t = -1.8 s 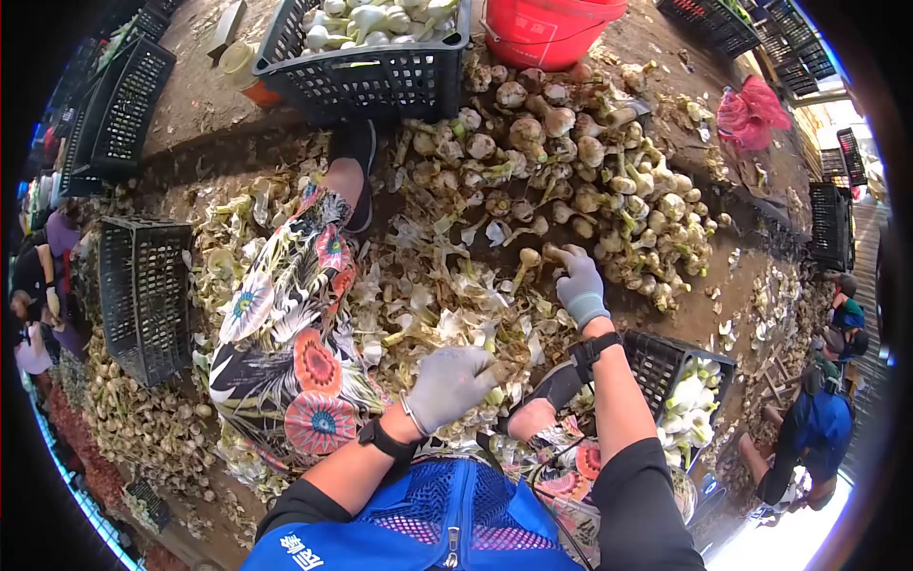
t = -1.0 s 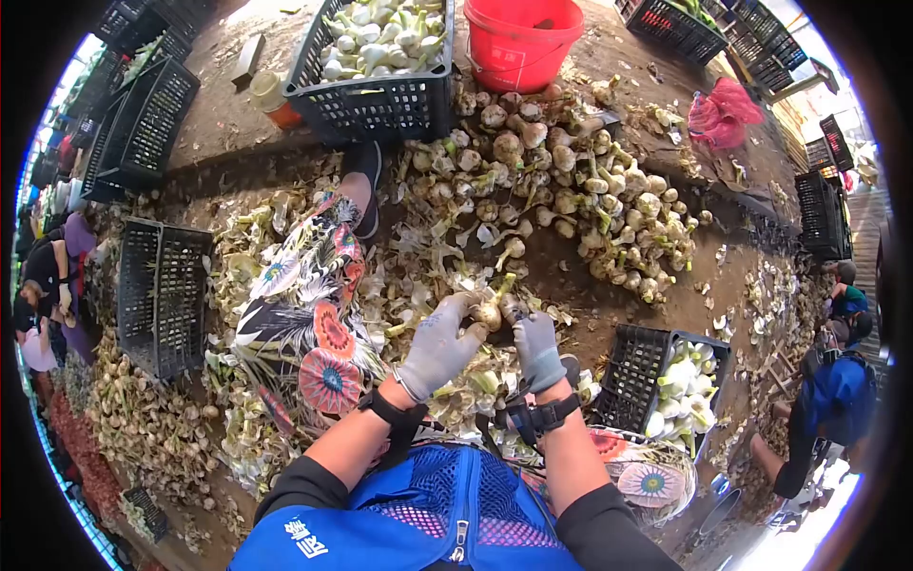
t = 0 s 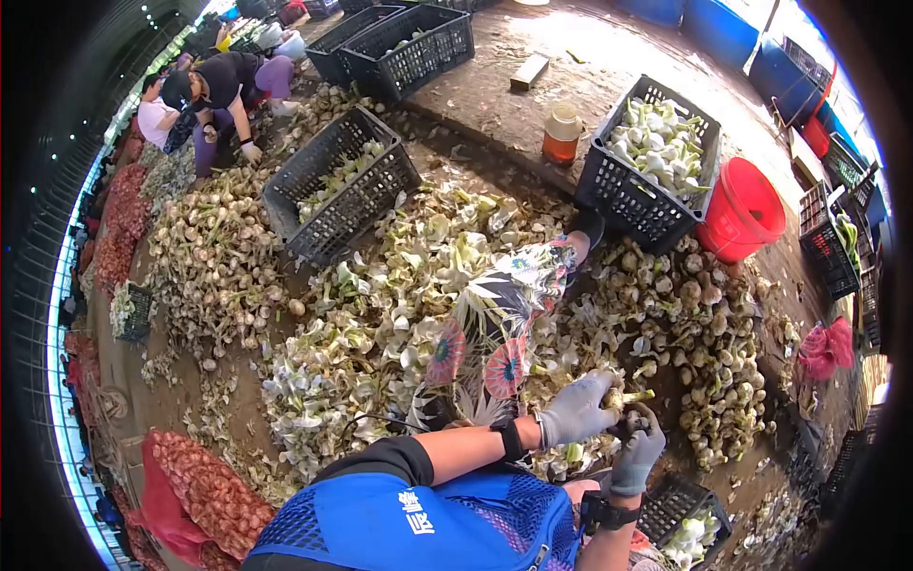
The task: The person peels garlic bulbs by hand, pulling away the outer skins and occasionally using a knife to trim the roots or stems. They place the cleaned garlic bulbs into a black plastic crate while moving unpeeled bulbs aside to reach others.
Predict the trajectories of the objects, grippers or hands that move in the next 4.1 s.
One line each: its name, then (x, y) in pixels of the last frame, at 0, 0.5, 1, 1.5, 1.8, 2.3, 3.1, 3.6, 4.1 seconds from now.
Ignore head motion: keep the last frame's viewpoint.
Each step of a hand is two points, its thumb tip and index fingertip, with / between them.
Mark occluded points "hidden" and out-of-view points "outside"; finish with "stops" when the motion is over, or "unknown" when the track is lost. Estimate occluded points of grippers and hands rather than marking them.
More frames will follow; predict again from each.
garlic bulb with stem: (615, 398) (619, 413) (613, 401) (605, 416) (599, 439) (615, 440) (642, 432) (625, 421) (623, 433)
left hand: (616, 410)/(613, 383) (612, 421)/(614, 394) (614, 406)/(620, 389) (605, 393)/(613, 415) (610, 416)/(614, 437) (608, 419)/(616, 418) (623, 394)/(625, 396) (618, 421)/(629, 413) (611, 422)/(625, 410)
right hand: (638, 410)/(627, 407) (632, 432)/(626, 426) (628, 439)/(629, 414) (620, 439)/(626, 414) (621, 432)/(636, 407) (632, 442)/(632, 428) (656, 440)/(647, 427) (633, 428)/(643, 416) (650, 442)/(633, 430)

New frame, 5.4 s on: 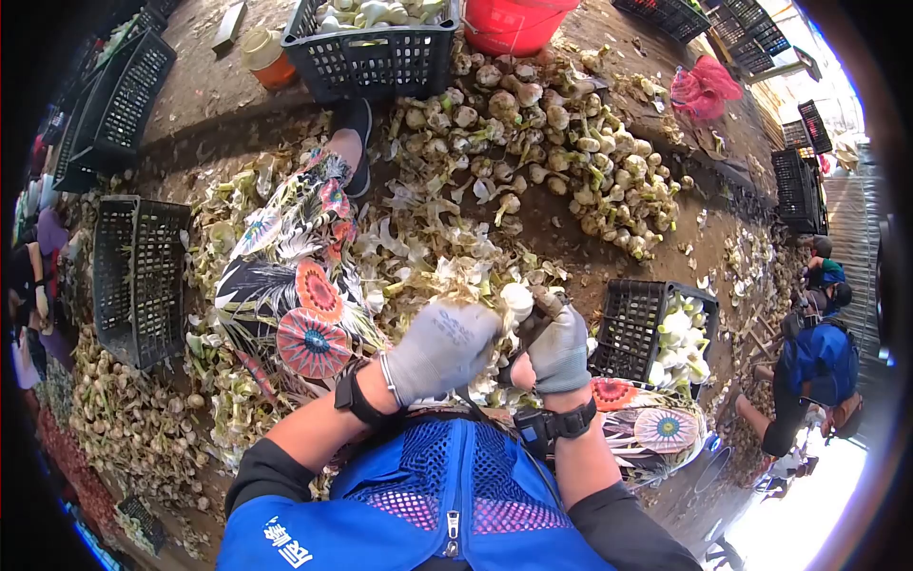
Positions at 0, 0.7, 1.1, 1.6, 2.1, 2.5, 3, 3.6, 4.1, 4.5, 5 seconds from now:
garlic bulb with stem: (515, 301) (492, 65) hidden hidden hidden hidden hidden hidden hidden hidden hidden
garlic bulb with stem: (509, 204) (509, 204) (509, 204) (494, 224) (473, 251) (468, 271) (450, 309) (471, 296) (480, 292) (510, 294) (500, 294)
left hand: (489, 341)/(487, 330) (473, 307)/(472, 298) (475, 299)/(467, 291) (465, 266)/(453, 259) (464, 283)/(444, 249) (462, 303)/(443, 270) (425, 284)/(465, 308) (510, 313)/(487, 282) (516, 315)/(500, 275) (477, 300)/(480, 282) (495, 302)/(485, 301)
right hand: (544, 292)/(523, 291) (585, 94)/(541, 89) (482, 247)/(474, 239) (516, 208)/(511, 195) (473, 244)/(457, 255) (487, 283)/(475, 273) (492, 315)/(471, 298) (503, 316)/(493, 296) (511, 312)/(507, 287) (540, 294)/(532, 281) (522, 310)/(531, 292)

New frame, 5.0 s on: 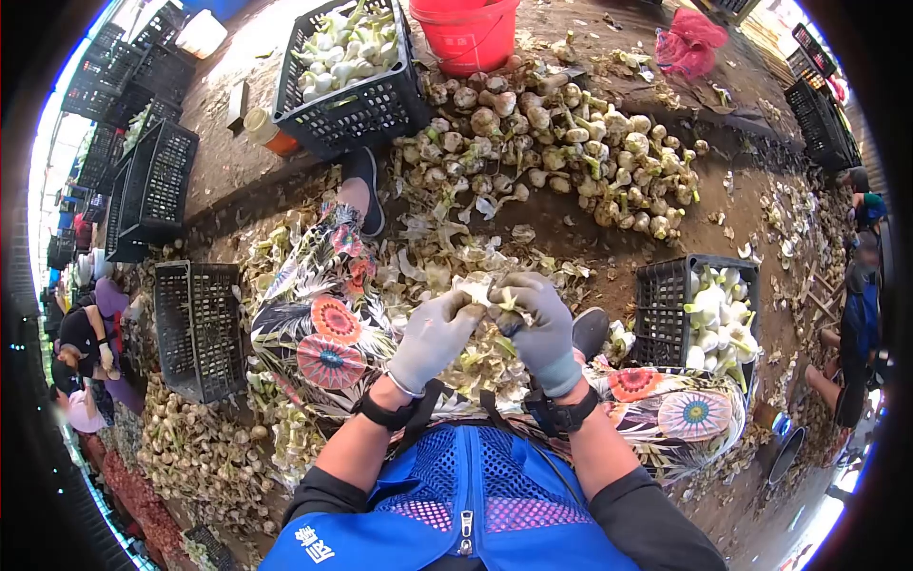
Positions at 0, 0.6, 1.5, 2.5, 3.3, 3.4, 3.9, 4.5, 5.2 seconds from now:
garlic bulb with stem: (492, 300) (506, 297) (519, 293) hidden hidden hidden hidden (447, 238) (402, 287)
loose garlic husk with stalk: hidden hidden hidden hidden (459, 259) (458, 245) (529, 235) stops
left hand: (474, 306)/(472, 307) (463, 317)/(452, 311) (500, 323)/(499, 318) (372, 264)/(391, 276) (383, 255)/(391, 249) (397, 258)/(402, 250) (373, 256)/(382, 247) (418, 262)/(425, 258) (390, 278)/(410, 265)
right hand: (499, 310)/(502, 291) (539, 286)/(526, 278) (547, 285)/(523, 277) (537, 268)/(526, 274) (464, 243)/(455, 238) (468, 230)/(459, 230) (450, 258)/(449, 235) (465, 251)/(437, 242) (452, 316)/(440, 305)

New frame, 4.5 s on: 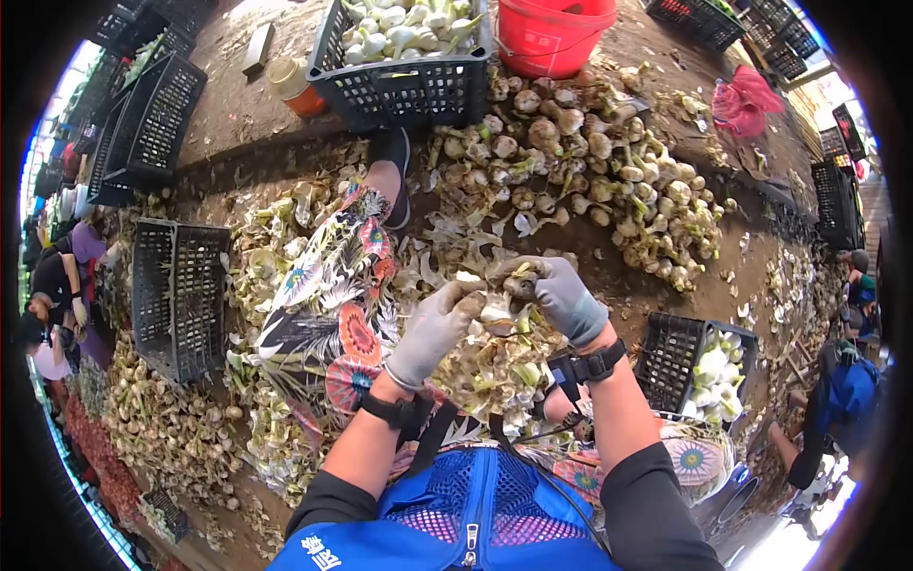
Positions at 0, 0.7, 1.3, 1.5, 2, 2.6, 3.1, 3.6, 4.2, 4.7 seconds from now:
garlic bulb with stem: (519, 283) (463, 325) (462, 317) (478, 321) (489, 325) (498, 342) (494, 325) (500, 280) (503, 265) (489, 292)
wooden-handled knife: (628, 110) (628, 110) (628, 110) (628, 110) (628, 110) (628, 110) (628, 110) (628, 110) (662, 154) (489, 331)
left hand: (474, 297)/(474, 287) (442, 313)/(467, 301) (441, 307)/(472, 302) (477, 331)/(480, 306) (469, 314)/(478, 309) (499, 349)/(487, 347) (486, 310)/(486, 307) (489, 259)/(494, 263) (479, 262)/(504, 257) (473, 325)/(482, 301)
right hand: (525, 291)/(496, 276) (499, 359)/(485, 344) (497, 347)/(499, 337) (496, 344)/(496, 329) (503, 346)/(497, 332) (518, 343)/(514, 339) (504, 324)/(492, 318) (631, 109)/(619, 110) (662, 169)/(652, 163) (533, 362)/(544, 329)

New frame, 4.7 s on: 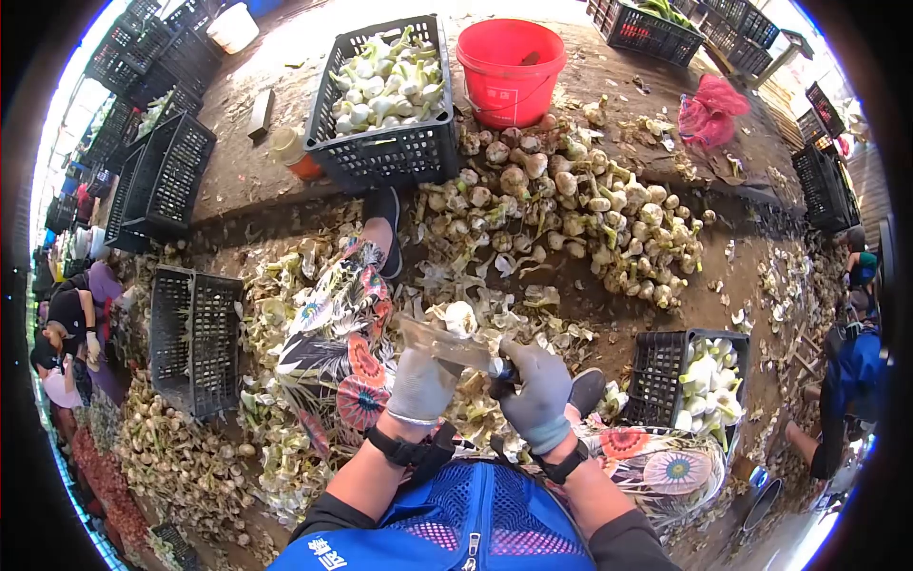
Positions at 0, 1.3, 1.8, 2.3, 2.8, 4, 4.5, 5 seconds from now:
garlic bulb with stem: hidden hidden hidden hidden (481, 291) (490, 402) (523, 355) (514, 359)
wooden-handled knife: (459, 351) (458, 358) (562, 301) (612, 181) stops
left hand: (446, 348)/(454, 328) (410, 336)/(443, 330) (362, 188)/(390, 170) (478, 298)/(483, 300) (464, 285)/(489, 285) (469, 361)/(503, 391) (463, 368)/(475, 362) (501, 362)/(504, 343)
right hand: (501, 377)/(505, 346) (503, 378)/(501, 350) (553, 335)/(560, 324) (570, 189)/(572, 168) (488, 302)/(491, 261) (510, 360)/(494, 328) (557, 339)/(541, 341) (534, 352)/(535, 345)

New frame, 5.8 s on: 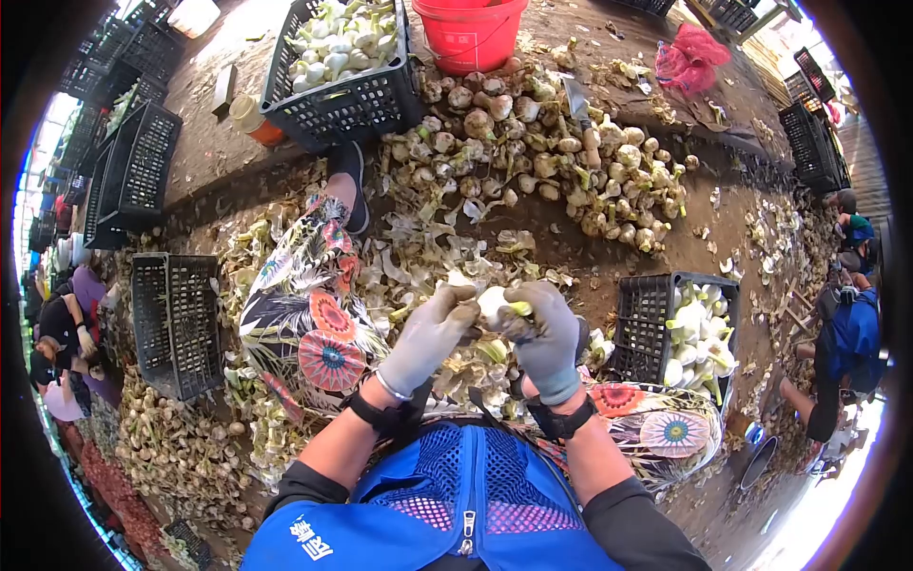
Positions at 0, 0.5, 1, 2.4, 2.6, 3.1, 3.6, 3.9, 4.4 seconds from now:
garlic bulb with stem: (495, 304) (515, 330) (590, 286) hidden hidden hidden hidden hidden hidden
garlic bulb with stem: hidden hidden hidden (463, 266) (460, 275) (453, 282) (464, 293) (459, 305) (465, 295)
left hand: (474, 313)/(480, 307) (490, 335)/(489, 329) (496, 329)/(499, 323) (469, 271)/(457, 253) (464, 281)/(463, 266) (454, 286)/(453, 264) (458, 286)/(465, 280) (445, 284)/(468, 284) (469, 296)/(465, 280)
right hand: (508, 313)/(513, 293) (539, 300)/(536, 296) (625, 293)/(620, 274) (480, 259)/(479, 260) (488, 272)/(483, 262) (477, 287)/(470, 265) (486, 300)/(479, 282) (503, 313)/(482, 297) (489, 303)/(481, 286)

